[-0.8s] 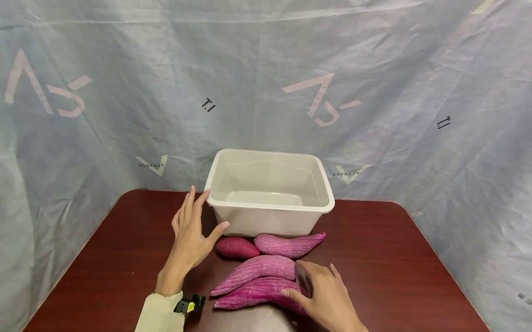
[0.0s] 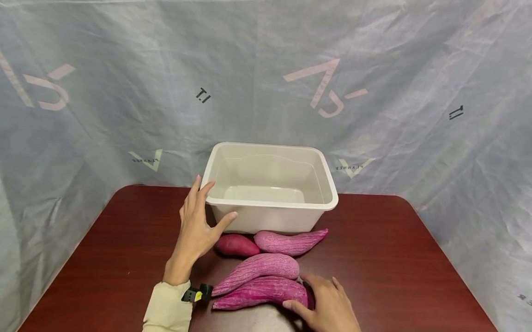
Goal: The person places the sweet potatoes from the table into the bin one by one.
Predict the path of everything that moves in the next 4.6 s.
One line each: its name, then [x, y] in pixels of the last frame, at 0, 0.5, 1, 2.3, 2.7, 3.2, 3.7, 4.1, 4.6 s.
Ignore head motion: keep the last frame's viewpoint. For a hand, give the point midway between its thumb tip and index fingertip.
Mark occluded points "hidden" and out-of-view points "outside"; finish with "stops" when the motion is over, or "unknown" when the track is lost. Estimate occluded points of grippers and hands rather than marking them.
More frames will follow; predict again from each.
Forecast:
dark magenta striped eggplant: [263, 290] [263, 290] [263, 290] [265, 291] [267, 288] [267, 285] [268, 280] [266, 275] [267, 266]
right hand: [292, 291] [289, 296] [288, 295] [289, 296] [291, 292] [292, 288] [295, 282] [294, 278] [295, 270]

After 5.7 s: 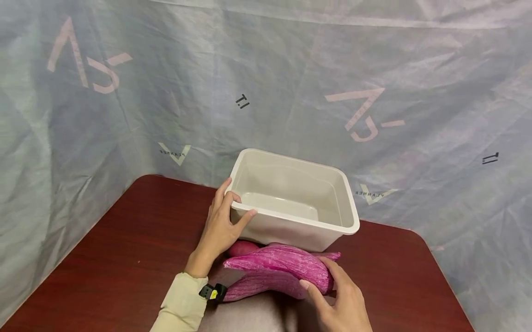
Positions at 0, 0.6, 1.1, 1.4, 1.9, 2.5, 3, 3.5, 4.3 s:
dark magenta striped eggplant: [281, 260] [279, 256] [280, 253] [280, 249] [282, 242] [285, 231] [296, 219] [294, 210] [294, 201]
right hand: [310, 270] [309, 265] [309, 262] [308, 258] [311, 252] [314, 243] [324, 232] [322, 222] [321, 212]

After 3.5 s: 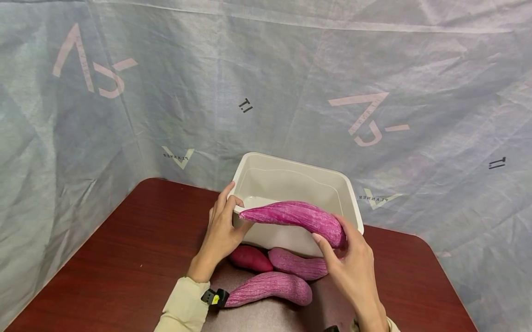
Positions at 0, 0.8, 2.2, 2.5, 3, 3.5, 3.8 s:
dark magenta striped eggplant: [296, 214] [296, 205] [297, 200] [305, 203] [320, 207] stops
right hand: [325, 226] [324, 216] [322, 207] [320, 207] [317, 216] [315, 231] [306, 240]

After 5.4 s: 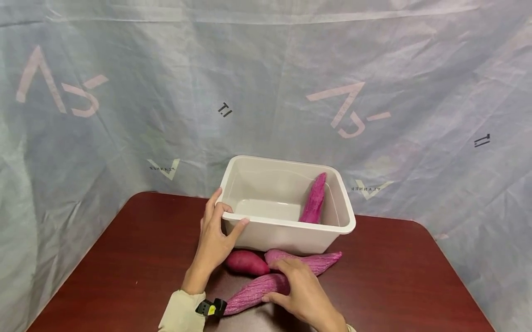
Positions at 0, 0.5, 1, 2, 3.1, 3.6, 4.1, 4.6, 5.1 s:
long light purple striped eggplant: [266, 287] [267, 287] [262, 289] [257, 290] [265, 275] [269, 268] [273, 261] [273, 257] [272, 246]
right hand: [267, 283] [267, 287] [266, 287] [263, 290] [269, 273] [277, 267] [281, 263] [282, 257] [281, 246]

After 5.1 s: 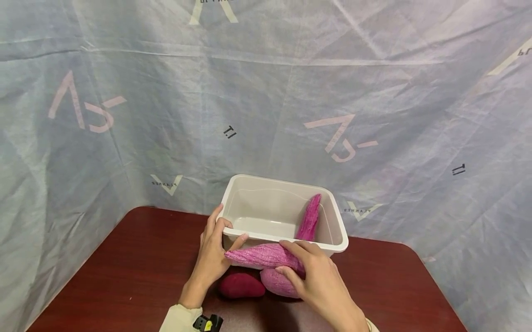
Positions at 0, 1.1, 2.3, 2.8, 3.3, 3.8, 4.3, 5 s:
long light purple striped eggplant: [272, 256] [274, 218] [266, 215] [264, 218] [264, 220] [252, 231] hidden hidden
right hand: [280, 258] [282, 220] [269, 214] [268, 217] [268, 218] [270, 216] [275, 220] [271, 240]

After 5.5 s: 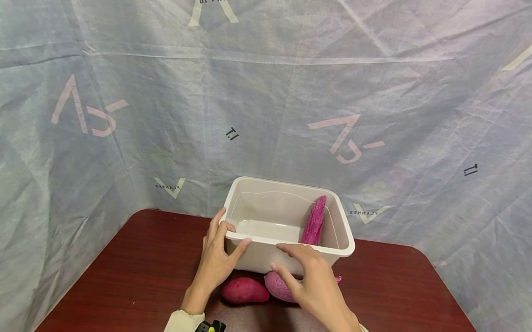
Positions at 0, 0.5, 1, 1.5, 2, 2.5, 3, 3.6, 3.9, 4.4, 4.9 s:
right hand: [276, 259] [282, 271] [287, 278] [287, 282] [287, 285] stops

